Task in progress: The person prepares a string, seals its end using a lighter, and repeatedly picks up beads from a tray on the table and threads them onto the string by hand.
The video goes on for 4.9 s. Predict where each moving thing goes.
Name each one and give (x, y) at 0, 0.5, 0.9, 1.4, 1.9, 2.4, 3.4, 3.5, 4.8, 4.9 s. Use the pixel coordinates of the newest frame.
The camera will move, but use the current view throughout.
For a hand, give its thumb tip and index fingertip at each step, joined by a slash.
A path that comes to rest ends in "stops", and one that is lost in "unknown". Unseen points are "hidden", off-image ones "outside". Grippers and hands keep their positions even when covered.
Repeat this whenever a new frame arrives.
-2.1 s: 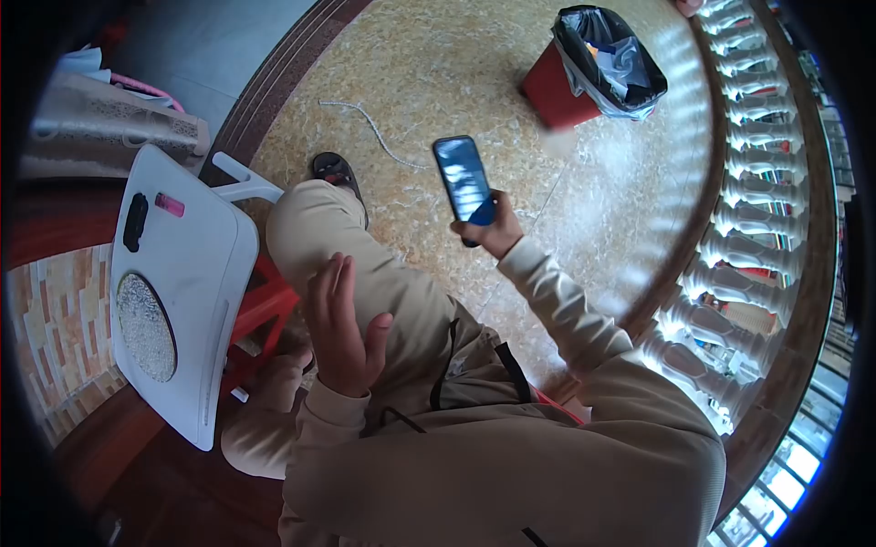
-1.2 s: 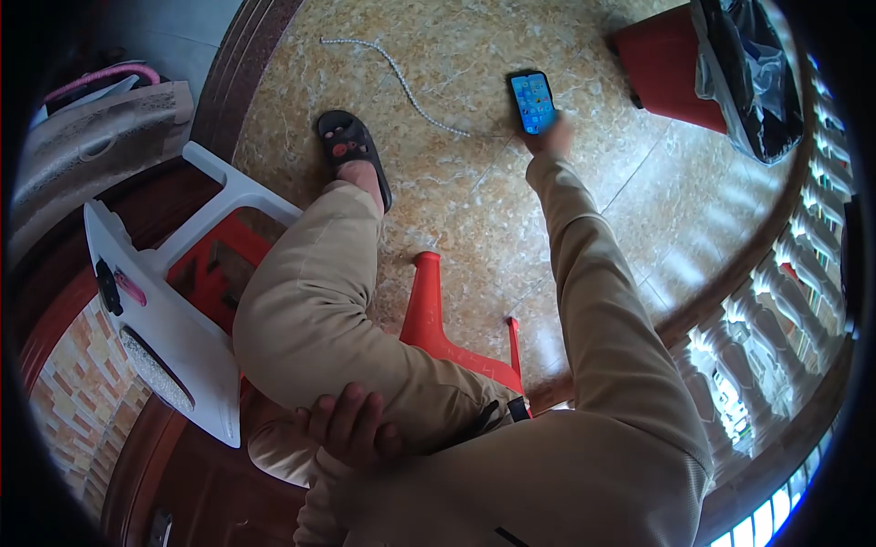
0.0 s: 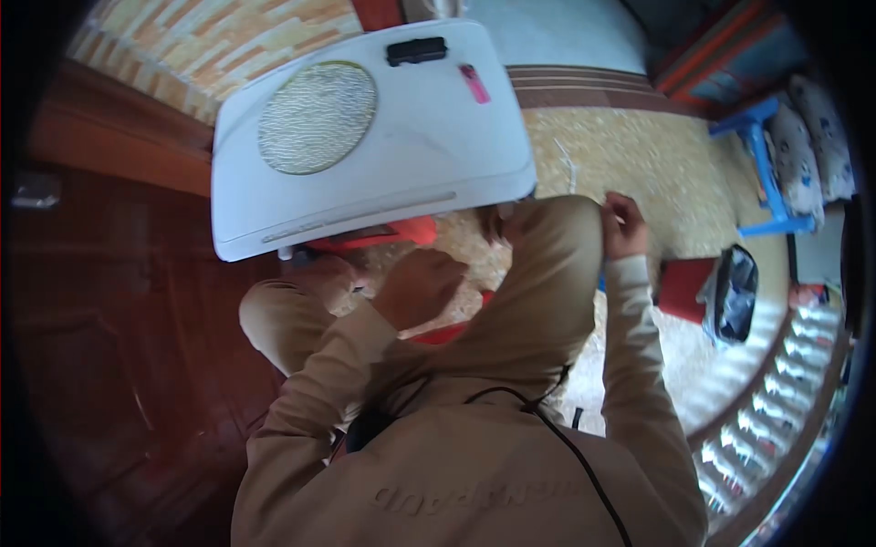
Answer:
left hand: (457, 287)/(465, 275) (410, 289)/(414, 279) (410, 237)/(419, 225) (262, 113)/(261, 110) (254, 113)/(250, 110) (248, 74)/(250, 72) unknown
right hand: (604, 210)/(606, 196) (601, 206)/(596, 195) (550, 198)/(548, 184) (552, 194)/(553, 186) (535, 199)/(539, 197) (526, 190)/(532, 191) (523, 189)/(529, 184) (523, 189)/(529, 185) (458, 444)/(379, 389) (425, 450)/(380, 435)

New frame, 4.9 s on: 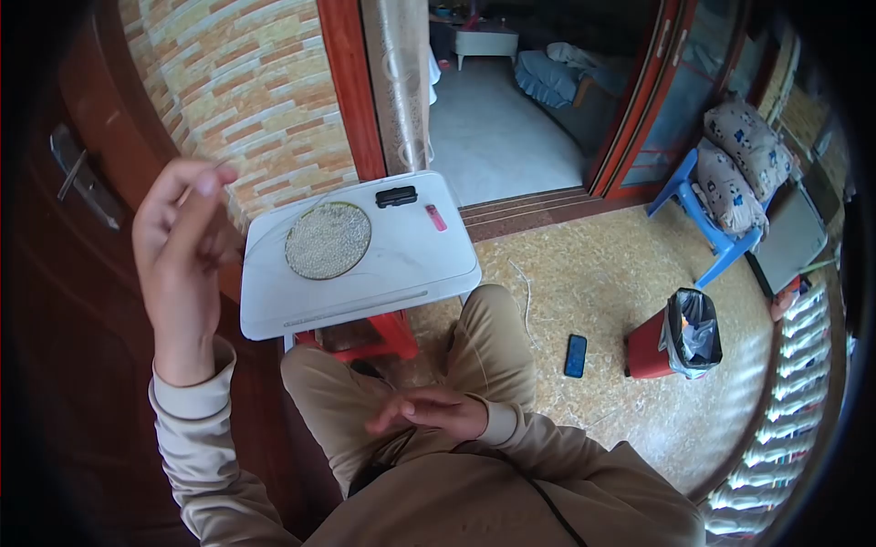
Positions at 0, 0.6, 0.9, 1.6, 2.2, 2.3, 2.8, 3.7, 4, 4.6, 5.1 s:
thin clear string: (244, 226) (227, 277) (270, 334) hidden hidden hidden hidden hidden hidden (428, 300) (406, 323)
left hand: (205, 175)/(227, 170) (143, 280)/(153, 275) (174, 342)/(180, 338) (287, 419)/(292, 421) (286, 449)/(289, 450) (277, 449)/(279, 449) (256, 434)/(257, 431) (317, 224)/(322, 221) (330, 218)/(334, 217) (312, 218)/(317, 218) (364, 321)/(368, 310)
right hand: (408, 407)/(376, 423) (520, 332)/(509, 346) (543, 319)/(533, 326) (586, 247)/(577, 241) (654, 237)/(648, 229) (654, 238)/(649, 230) (680, 214)/(675, 207) (434, 297)/(431, 293) (435, 305)/(433, 298) (432, 299)/(430, 295) (415, 316)/(412, 317)

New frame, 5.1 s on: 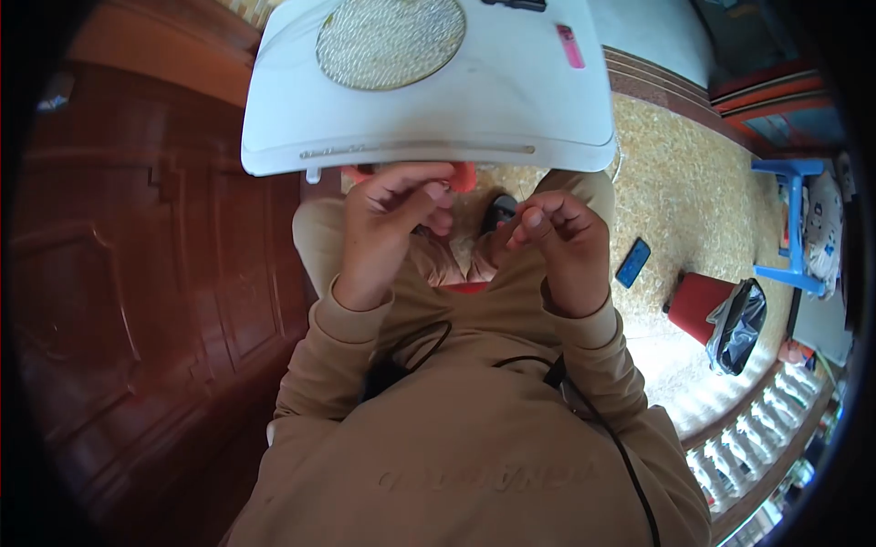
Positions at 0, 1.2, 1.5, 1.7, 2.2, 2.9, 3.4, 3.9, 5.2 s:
thin clear string: (506, 217) (492, 231) (491, 226) (492, 223) (487, 217) (480, 227) (461, 229) (459, 221) (357, 221)
small metal clasp: (446, 186) (478, 208) (480, 211) (482, 211) (481, 217) hidden hidden hidden (130, 234)
left hand: (435, 191)/(445, 171) (470, 222)/(468, 204) (472, 223)/(471, 208) (474, 224)/(473, 209) (474, 226)/(473, 209) (469, 237)/(476, 223) (445, 225)/(459, 216) (448, 217)/(455, 205) (105, 233)/(108, 219)
right hand: (525, 213)/(518, 208) (506, 239)/(508, 238) (503, 237)/(506, 239) (505, 236)/(505, 238) (496, 231)/(493, 228) (483, 242)/(480, 233) (464, 247)/(458, 224) (466, 243)/(461, 232) (588, 230)/(582, 228)

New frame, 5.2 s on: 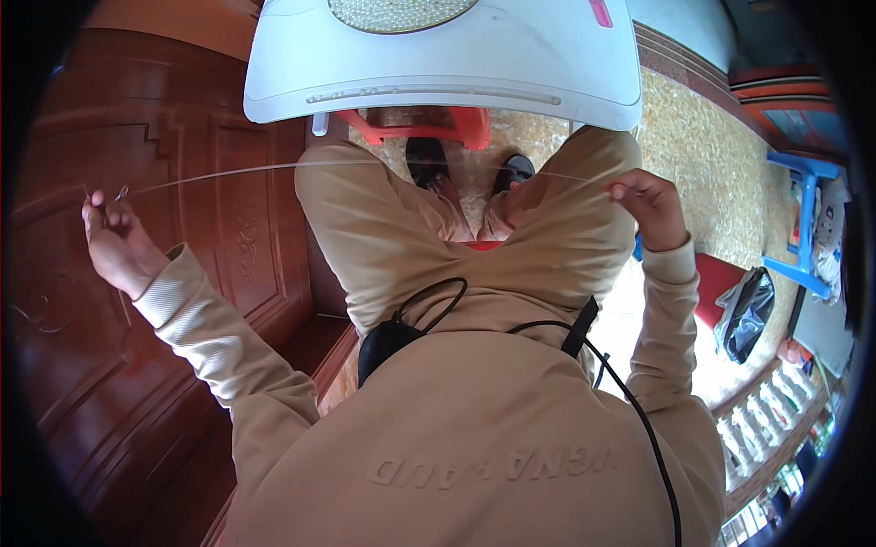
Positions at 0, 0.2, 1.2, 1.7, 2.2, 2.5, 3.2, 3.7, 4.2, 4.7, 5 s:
thin clear string: (370, 163) (379, 164) (481, 185) (533, 199) (533, 214) (534, 187) (538, 186) (535, 157) (540, 179) (537, 186) (535, 179)
small metal clasp: (122, 193) (105, 220) hidden hidden hidden hidden hidden hidden hidden hidden hidden
left hand: (96, 194)/(99, 179) (85, 209)/(88, 195) (236, 143)/(251, 125) (509, 204)/(529, 197) (513, 233)/(521, 239) (468, 208)/(478, 211) (465, 214)/(491, 193) (466, 153)/(496, 128) (527, 189)/(539, 174) (528, 186)/(532, 162) (528, 180)/(533, 175)
right hand: (612, 193)/(606, 190) (643, 191)/(637, 188) (692, 188)/(691, 183) (540, 216)/(540, 207) (554, 210)/(552, 206) (588, 195)/(589, 195) (603, 157)/(591, 141) (598, 165)/(595, 152) (543, 184)/(539, 172) (526, 201)/(518, 194) (547, 177)/(539, 166)

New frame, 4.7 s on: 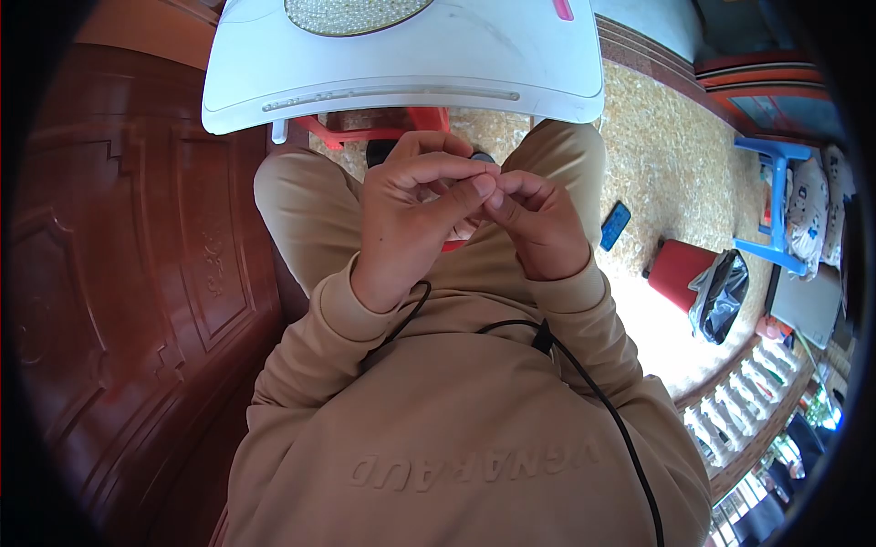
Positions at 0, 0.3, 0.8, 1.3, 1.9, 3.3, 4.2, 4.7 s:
thin clear string: (494, 185) (491, 177) (500, 184) (501, 185) (503, 191) (482, 178) (482, 169) (486, 180)
pink lighter: (563, 8) (563, 8) (563, 8) (563, 8) (563, 8) outside (511, 176) (505, 183)
left hand: (483, 185)/(487, 160) (484, 179)/(489, 174) (496, 194)/(503, 198) (492, 187)/(496, 189) (494, 191)/(501, 196) (472, 188)/(479, 183) (463, 184)/(471, 187) (467, 188)/(475, 196)
right hand: (483, 200)/(475, 193) (504, 175)/(496, 163) (505, 177)/(497, 163) (510, 183)/(522, 150) (506, 189)/(514, 162) outside (493, 197)/(485, 188) (494, 205)/(480, 191)

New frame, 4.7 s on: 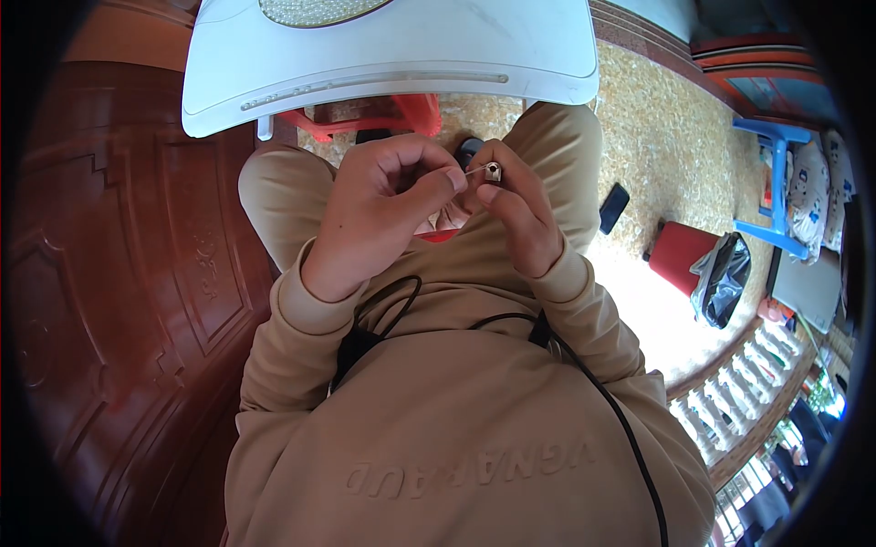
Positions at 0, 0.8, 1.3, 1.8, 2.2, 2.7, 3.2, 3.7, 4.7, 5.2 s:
thin clear string: (474, 170) (471, 176) (475, 180) (472, 178) (451, 146) (442, 149) (479, 168) (485, 170) (530, 196) (599, 235)
pink lighter: (493, 174) (489, 176) (487, 177) (484, 180) (519, 86) outside outside stops
left hand: (453, 180)/(463, 187) (457, 185)/(466, 190) (459, 188)/(468, 195) (460, 188)/(468, 192) (430, 159)/(436, 167) (427, 161)/(434, 169) (459, 181)/(466, 189) (465, 182)/(468, 196) (498, 212)/(504, 201) (557, 240)/(551, 237)

